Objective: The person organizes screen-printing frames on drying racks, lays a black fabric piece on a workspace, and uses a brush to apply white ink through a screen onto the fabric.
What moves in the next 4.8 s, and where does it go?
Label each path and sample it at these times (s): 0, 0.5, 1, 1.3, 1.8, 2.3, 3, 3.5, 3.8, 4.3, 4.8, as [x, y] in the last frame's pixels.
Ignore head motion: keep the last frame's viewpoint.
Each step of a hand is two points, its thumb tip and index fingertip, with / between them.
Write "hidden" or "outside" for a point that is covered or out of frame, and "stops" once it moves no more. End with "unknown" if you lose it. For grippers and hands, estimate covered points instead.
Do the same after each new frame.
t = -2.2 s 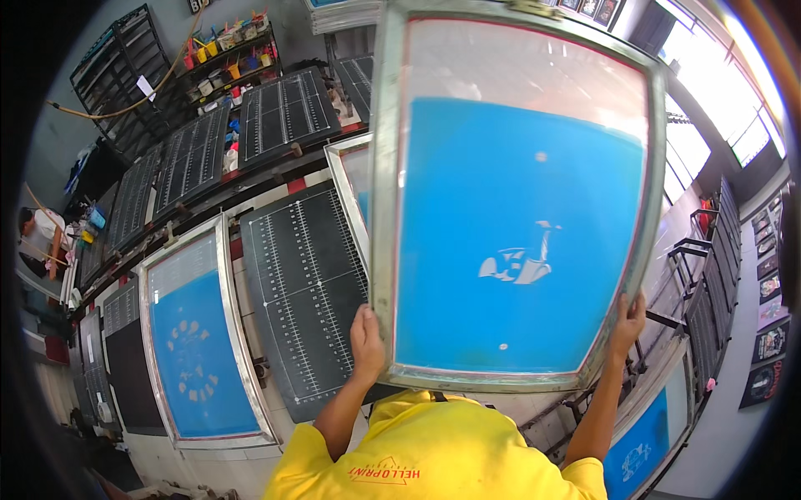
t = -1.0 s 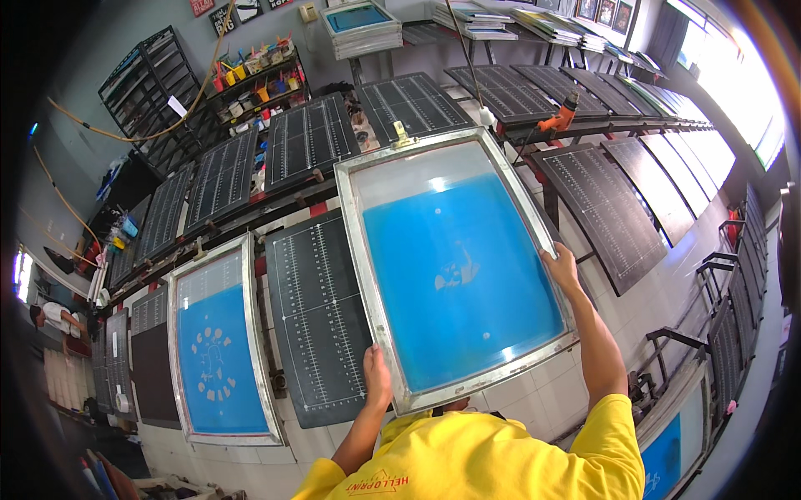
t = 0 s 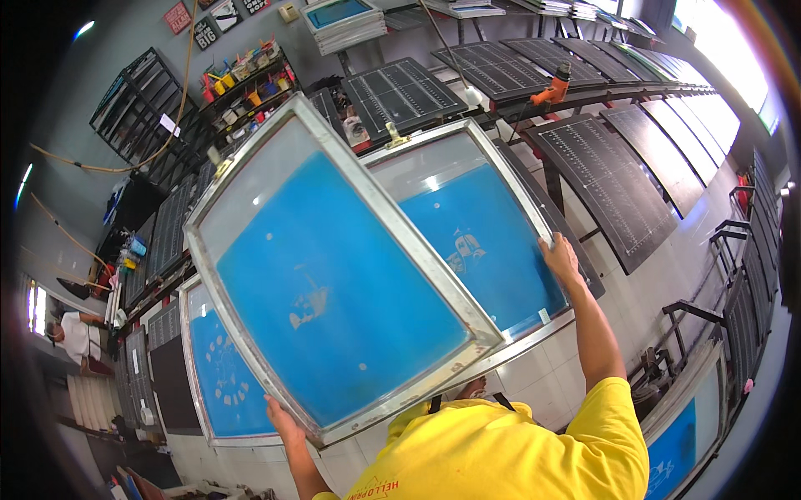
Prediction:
blue screen frame with small scooter-parts stencil: [319, 278] [248, 322] [262, 311] [301, 288] [296, 256] hidden hidden hidden hidden hidden hidden
blue screen frame with scooter body panels stencil: [466, 235] [450, 227] [460, 183] [435, 205] [418, 250] [443, 249] [440, 245] [434, 247] [437, 246] [432, 250] [450, 245]
left hand: [265, 395]/[278, 389] [242, 440]/[252, 432] [247, 426]/[257, 417] [272, 390]/[287, 390] [329, 345]/[348, 351] [359, 333]/[372, 331] [371, 336]/[380, 338] [363, 331]/[371, 333] [371, 327]/[368, 339] [377, 333]/[369, 344] [332, 305]/[343, 308]
right hand: [541, 239]/[554, 237] [548, 208]/[566, 205] [592, 132]/[605, 138] [557, 161]/[568, 169] [520, 224]/[536, 224] [538, 237]/[555, 235] [529, 230]/[546, 226] [524, 230]/[542, 226] [525, 231]/[541, 230] [530, 230]/[541, 230] [531, 327]/[542, 319]

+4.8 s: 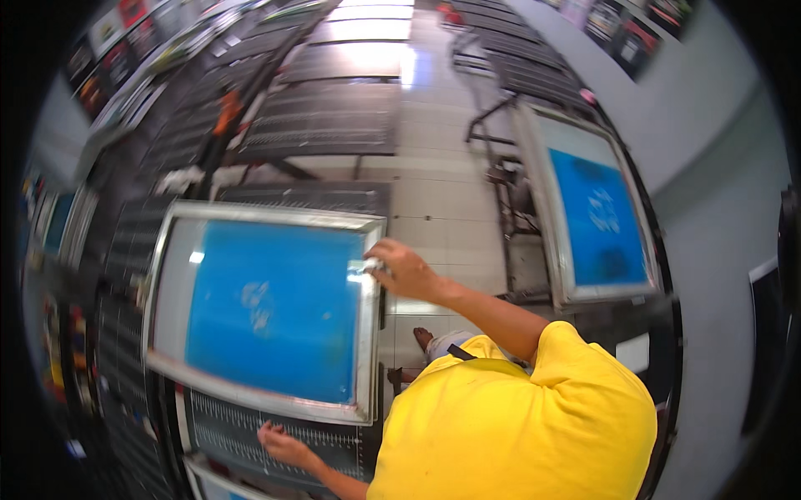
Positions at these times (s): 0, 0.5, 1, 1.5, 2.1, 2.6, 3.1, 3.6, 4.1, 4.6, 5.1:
blue screen frame with scooter outline stencil and dark smudges: [595, 206] [595, 206] [595, 215] [611, 207] [623, 202] [645, 139] [641, 102] [647, 96] [652, 96] [590, 124] [541, 142]
left hand: [260, 429]/[270, 422] [319, 330]/[324, 322] [550, 277]/[536, 253] [560, 281]/[539, 240] [566, 271]/[552, 230] [554, 227]/[542, 188] [527, 217]/[512, 181] [529, 223]/[511, 189] [543, 239]/[515, 204] [420, 242]/[402, 239] [393, 267]/[379, 260]
right hand: [371, 272]/[371, 258] [558, 237]/[563, 223] [646, 256]/[653, 255] [640, 261]/[647, 261] [652, 262]/[656, 261] [665, 237]/[670, 233] [661, 217]/[669, 211] [664, 209]/[672, 203] [667, 197]/[673, 189] [626, 203]/[634, 189] [611, 242]/[617, 212]

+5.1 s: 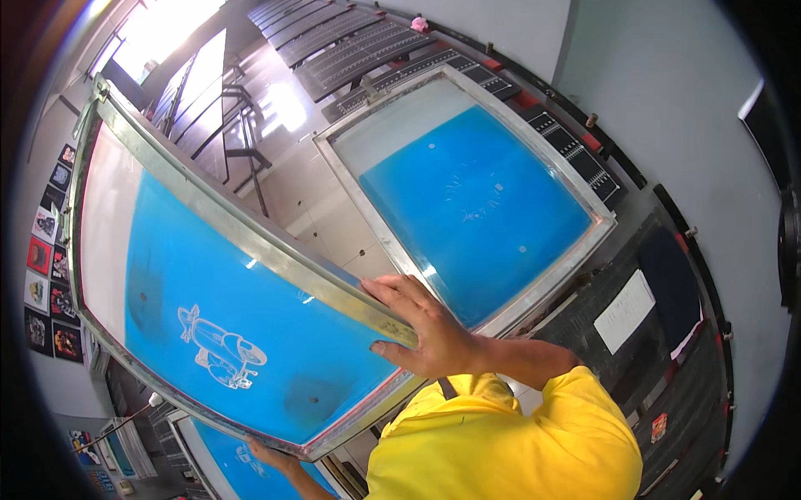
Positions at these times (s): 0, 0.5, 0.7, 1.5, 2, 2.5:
blue screen frame with scooter outline stencil and dark smudges: [213, 294] [213, 305] [216, 300] [254, 255] [248, 260] [220, 296]
left hand: [245, 436]/[248, 422] [239, 457]/[241, 449] [239, 454]/[240, 448] [259, 408]/[262, 400] [254, 411]/[258, 399] [258, 425]/[265, 409]
right hand: [376, 348]/[368, 281] [382, 333]/[372, 272] [382, 327]/[373, 268] [444, 242]/[436, 206] [556, 170]/[567, 161] [555, 157]/[567, 156]

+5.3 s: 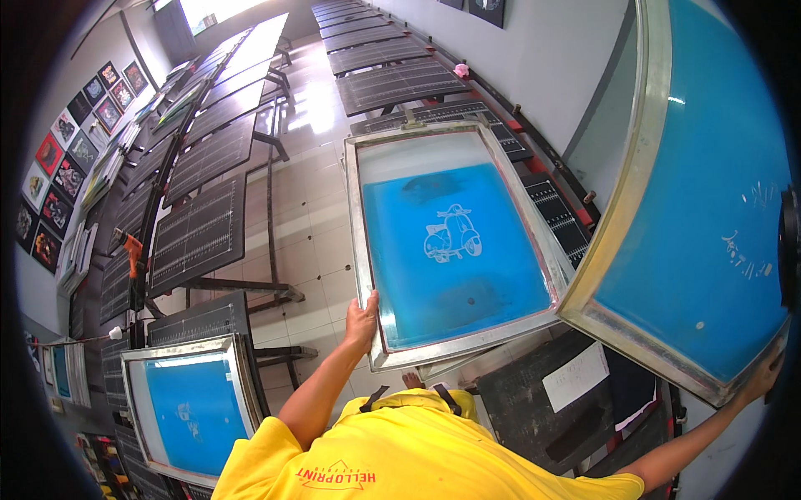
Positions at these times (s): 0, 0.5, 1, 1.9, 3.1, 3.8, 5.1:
blue screen frame with scooter outline stencil and dark smudges: [448, 235] [429, 240] [413, 246] [381, 256] stops
blue screen frame with faint small marks: hidden hidden [390, 144] [189, 418] [196, 420] [197, 422] [190, 406]
left hand: [374, 292]/[374, 297] [373, 294]/[373, 303] [244, 347]/[269, 322] [250, 498]/[252, 491] [248, 490]/[252, 484] [242, 490]/[242, 482] outside/[199, 497]

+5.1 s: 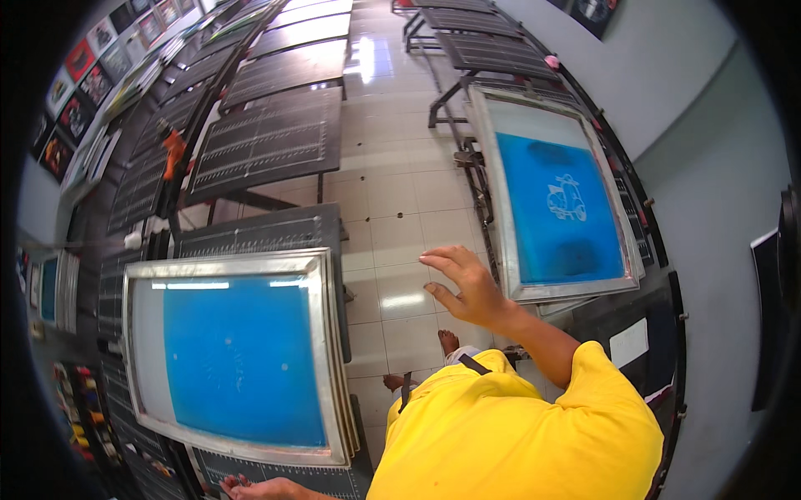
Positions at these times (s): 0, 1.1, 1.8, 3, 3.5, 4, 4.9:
blue screen frame with scooter outline stencil and dark smudges: [557, 194] [559, 200] [558, 184] [306, 134] [301, 146] [255, 189] [255, 189]
blue screen frame with checkered ring emblem stencil: hidden hidden hidden [540, 179] [540, 179] [540, 179] [529, 218]
left hand: [232, 491]/[230, 476] [484, 252]/[483, 259] [483, 238]/[481, 244] [225, 184]/[235, 206] [226, 194]/[233, 213] [218, 193]/[220, 198] [501, 263]/[481, 250]
right hand: [430, 288]/[427, 260] [616, 246]/[625, 246] [623, 234]/[627, 235] [393, 140]/[397, 135] [382, 152]/[387, 147] [389, 163]/[390, 154] [612, 234]/[619, 231]

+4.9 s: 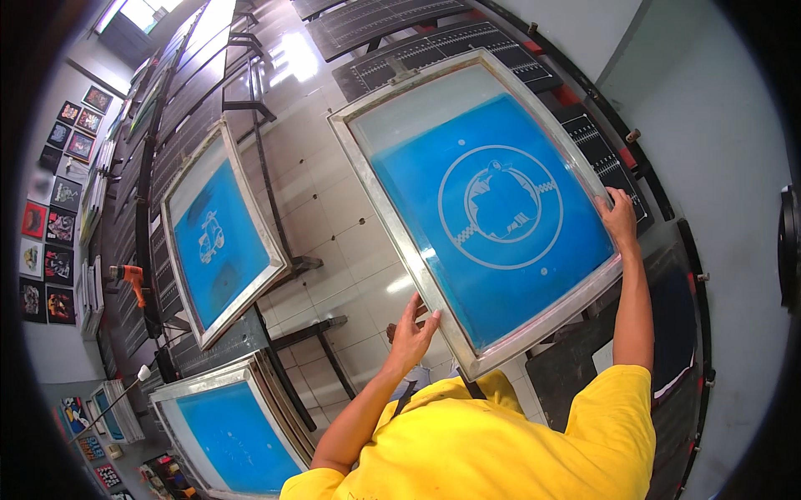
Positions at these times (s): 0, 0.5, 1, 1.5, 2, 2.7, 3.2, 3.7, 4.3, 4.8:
blue screen frame with faint small marks: [228, 435] [228, 435] [228, 435] [228, 435] [228, 435] [228, 435] [228, 435] [259, 442] [257, 436] [251, 446]
blue screen frame with checkered ring emblem stencil: [486, 203] [487, 202] [501, 183] [343, 175] [222, 274] [171, 349] [165, 362] [214, 251] [226, 246] [225, 239]
left hand: [438, 312]/[418, 292] [436, 304]/[420, 287] [432, 292]/[418, 268] [280, 333]/[271, 315] [261, 452]/[243, 437] outside/[254, 499] outside outside outside outside
right hand: [598, 198]/[608, 188] [596, 196]/[605, 186] [622, 187]/[630, 177] [531, 144]/[544, 128] [444, 144]/[450, 115] [319, 181]/[322, 146] [299, 218]/[318, 190] [326, 216]/[338, 202] [357, 206]/[366, 200] [364, 203]/[376, 194]

